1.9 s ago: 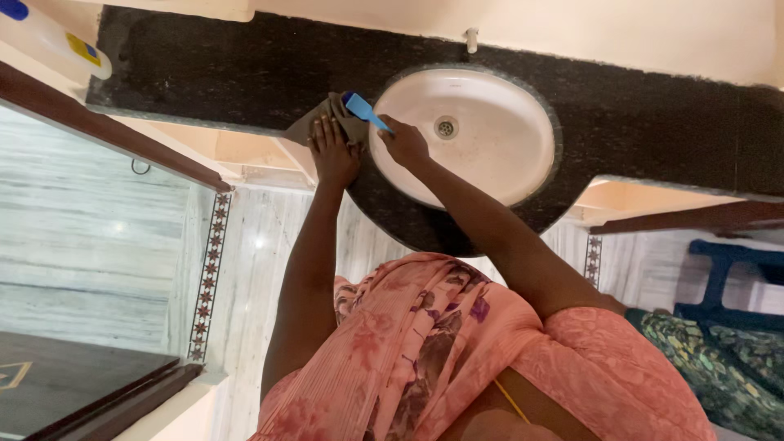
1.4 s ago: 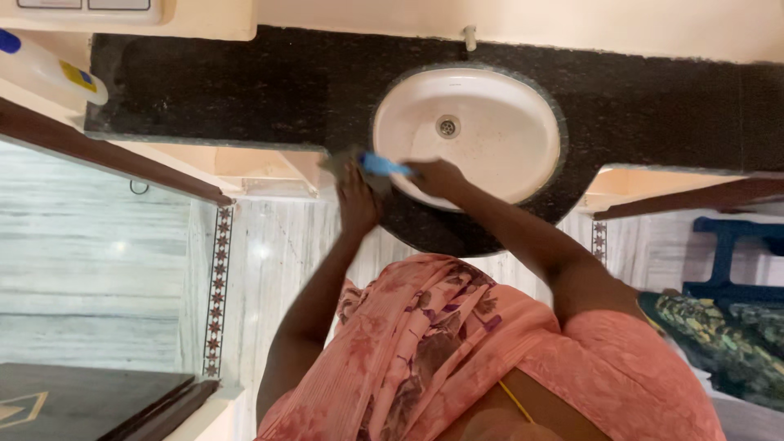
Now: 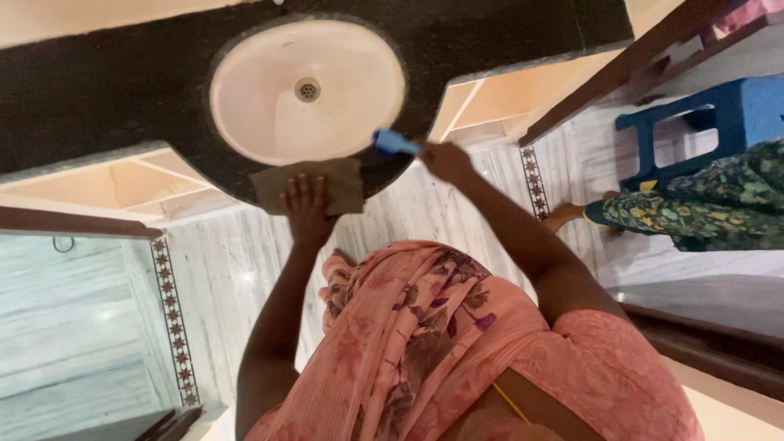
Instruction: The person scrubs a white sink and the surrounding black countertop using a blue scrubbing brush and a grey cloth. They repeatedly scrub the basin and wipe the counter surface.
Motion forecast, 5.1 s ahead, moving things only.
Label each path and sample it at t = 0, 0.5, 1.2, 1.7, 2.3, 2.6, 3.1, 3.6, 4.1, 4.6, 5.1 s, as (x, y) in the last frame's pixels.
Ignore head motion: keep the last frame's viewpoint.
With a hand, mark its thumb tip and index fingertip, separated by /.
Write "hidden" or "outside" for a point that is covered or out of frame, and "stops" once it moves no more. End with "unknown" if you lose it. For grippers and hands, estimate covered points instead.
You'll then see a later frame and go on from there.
blue scrubbing brush: (394, 143) (372, 163) (406, 154) (381, 58) (391, 149) (412, 130) (353, 52) (265, 146) (428, 79) (298, 166) (337, 179)
grey cloth: (309, 187) (328, 187) (368, 182) (301, 197) (264, 188) (261, 186) (266, 191) (278, 191) (258, 192) (250, 190) (250, 192)
left hand: (343, 213)/(321, 178) (362, 191)/(341, 161) (398, 189)/(383, 162) (334, 198)/(312, 175) (292, 191)/(250, 188) (287, 193)/(250, 187) (291, 200)/(253, 186) (310, 202)/(266, 183) (271, 212)/(247, 181) (280, 217)/(264, 184) (284, 210)/(261, 181)
right hand: (419, 154)/(415, 141) (400, 177)/(396, 165) (429, 170)/(426, 152) (401, 66)/(401, 54) (418, 151)/(404, 141) (434, 126)/(419, 118) (376, 70)/(371, 52) (295, 157)/(285, 142) (449, 101)/(444, 81) (318, 177)/(315, 164) (364, 187)/(358, 176)

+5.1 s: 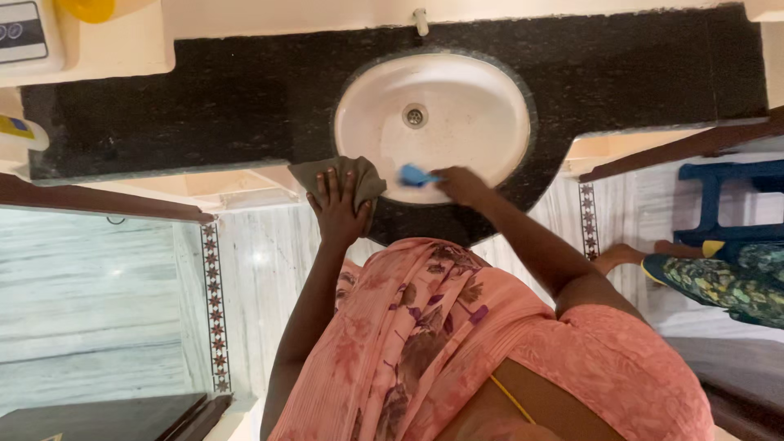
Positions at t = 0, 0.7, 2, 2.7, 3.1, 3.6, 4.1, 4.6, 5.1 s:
blue scrubbing brush: (416, 176) (373, 119) (449, 186) (408, 178) (478, 103) (433, 162) (418, 176) (470, 123) (423, 127)
left hand: (368, 201)/(351, 171) (374, 205)/(348, 172) (379, 205)/(362, 173) (380, 203)/(359, 175) (381, 203)/(361, 178) (384, 196)/(356, 178) (387, 193)/(359, 176) (369, 190)/(353, 173) (365, 193)/(342, 174)
right hand: (442, 188)/(436, 176) (385, 137)/(382, 136) (470, 203)/(469, 187) (434, 192)/(428, 178) (504, 134)/(499, 120) (453, 163)/(442, 156) (438, 183)/(427, 171) (481, 143)/(475, 136) (443, 142)/(433, 128)

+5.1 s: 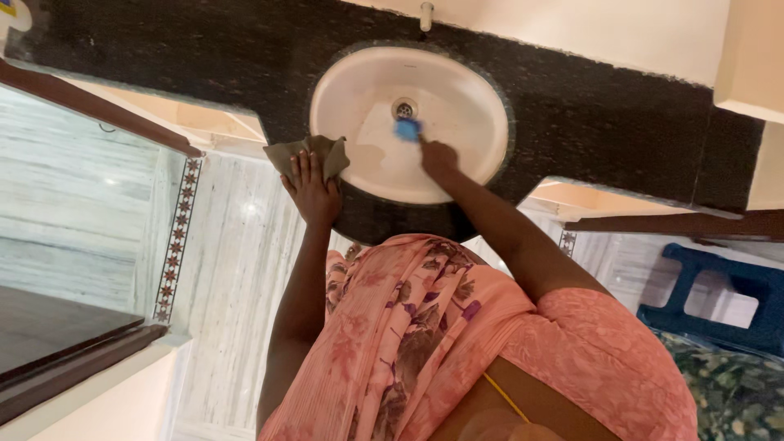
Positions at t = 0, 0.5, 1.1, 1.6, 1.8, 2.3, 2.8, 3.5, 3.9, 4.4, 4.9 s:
blue scrubbing brush: (409, 130) (355, 137) (367, 144) (378, 155) (373, 165) (392, 175) (437, 161) (422, 177) (428, 158) (459, 119) (455, 117)
left hand: (330, 178)/(312, 153) (329, 177)/(310, 152) (328, 179)/(310, 153) (328, 180)/(310, 153) (329, 178)/(309, 153) (325, 176)/(308, 151) (326, 177)/(310, 152) (329, 177)/(312, 150) (334, 175)/(316, 145) (340, 174)/(323, 140) (339, 175)/(323, 141)
right hand: (425, 151)/(419, 134) (373, 147)/(368, 135) (385, 152)/(379, 143) (399, 166)/(394, 156) (400, 173)/(393, 163) (427, 178)/(420, 173) (450, 166)/(445, 158) (442, 182)/(434, 172) (438, 180)/(438, 164) (463, 139)/(463, 125) (458, 129)/(459, 114)

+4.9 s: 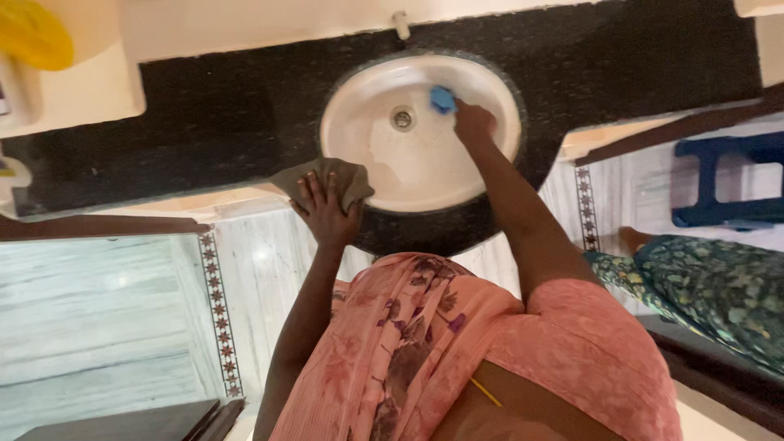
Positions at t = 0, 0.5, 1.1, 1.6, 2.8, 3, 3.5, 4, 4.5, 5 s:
blue scrubbing brush: (443, 100) (363, 147) (346, 163) (335, 185) (351, 61) (298, 97) (383, 78) (474, 88) (344, 142) (423, 101)
grey cloth: (323, 181) (320, 181) (319, 189) (249, 155) (272, 141) (273, 149) (277, 138) stops
left hand: (357, 198)/(330, 172) (351, 199)/(329, 173) (341, 214)/(336, 187) (270, 174)/(242, 151) (315, 155)/(281, 127) stops
right hand: (450, 111)/(446, 96) (374, 159)/(370, 144) (368, 178)/(363, 165) (363, 197)/(356, 181) (366, 92)/(370, 95) (338, 115)/(324, 96) (399, 107)/(400, 108) (482, 123)/(484, 98) (356, 155)/(354, 143) (430, 115)/(430, 113)

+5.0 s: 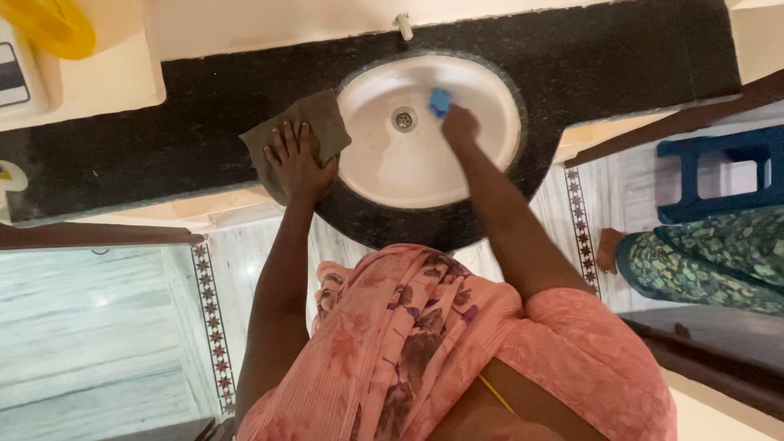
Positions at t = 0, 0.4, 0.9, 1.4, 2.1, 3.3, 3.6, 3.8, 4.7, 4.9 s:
blue scrubbing brush: (441, 103) (387, 166) (364, 169) (381, 140) (403, 164) (391, 113) (368, 127) (349, 141) (372, 141) (383, 184)
grey cloth: (296, 137) (297, 138) (302, 151) (315, 186) (314, 188) (306, 187) (304, 186) (304, 185) (304, 190) (308, 190)
left hand: (336, 157)/(303, 124) (334, 157)/(304, 125) (335, 168)/(308, 139) (344, 205)/(319, 181) (344, 200)/(309, 181) (339, 200)/(304, 180) (339, 199)/(302, 179) (338, 199)/(302, 178) (328, 209)/(303, 189) (329, 208)/(305, 190)
right hand: (448, 117)/(448, 115) (408, 165)/(402, 159) (388, 179)/(383, 165) (394, 161)/(390, 146) (426, 179)/(422, 173) (401, 131)/(397, 122) (383, 135)/(377, 121) (374, 151)/(365, 141) (388, 156)/(384, 143) (411, 190)/(401, 180)

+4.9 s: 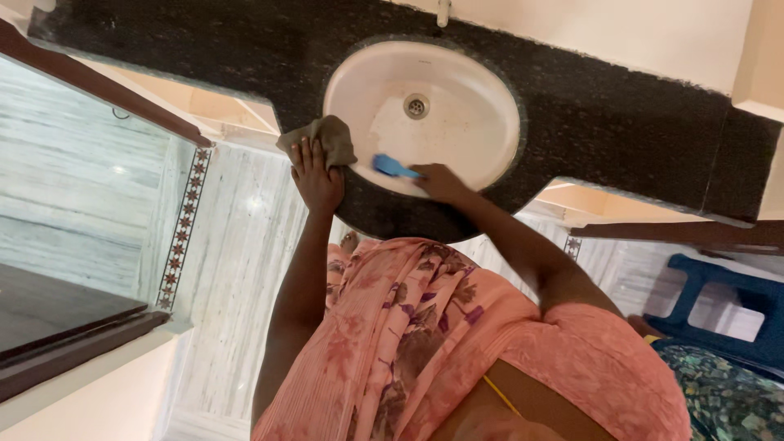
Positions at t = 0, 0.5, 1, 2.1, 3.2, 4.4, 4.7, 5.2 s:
blue scrubbing brush: (392, 167) (392, 178) (460, 181) (467, 177) (449, 171) (497, 118) (495, 144) (456, 60)
left hand: (332, 167)/(316, 141) (319, 168)/(302, 143) (327, 164)/(306, 141) (346, 163)/(335, 131) (351, 161)/(343, 129) (346, 171)/(339, 144) stops
right hand: (415, 182)/(410, 169) (419, 183)/(411, 172) (490, 186)/(484, 177) (469, 202)/(480, 192) (457, 193)/(462, 183) (511, 145)/(510, 134) (517, 148)/(518, 149) (490, 75)/(477, 62)

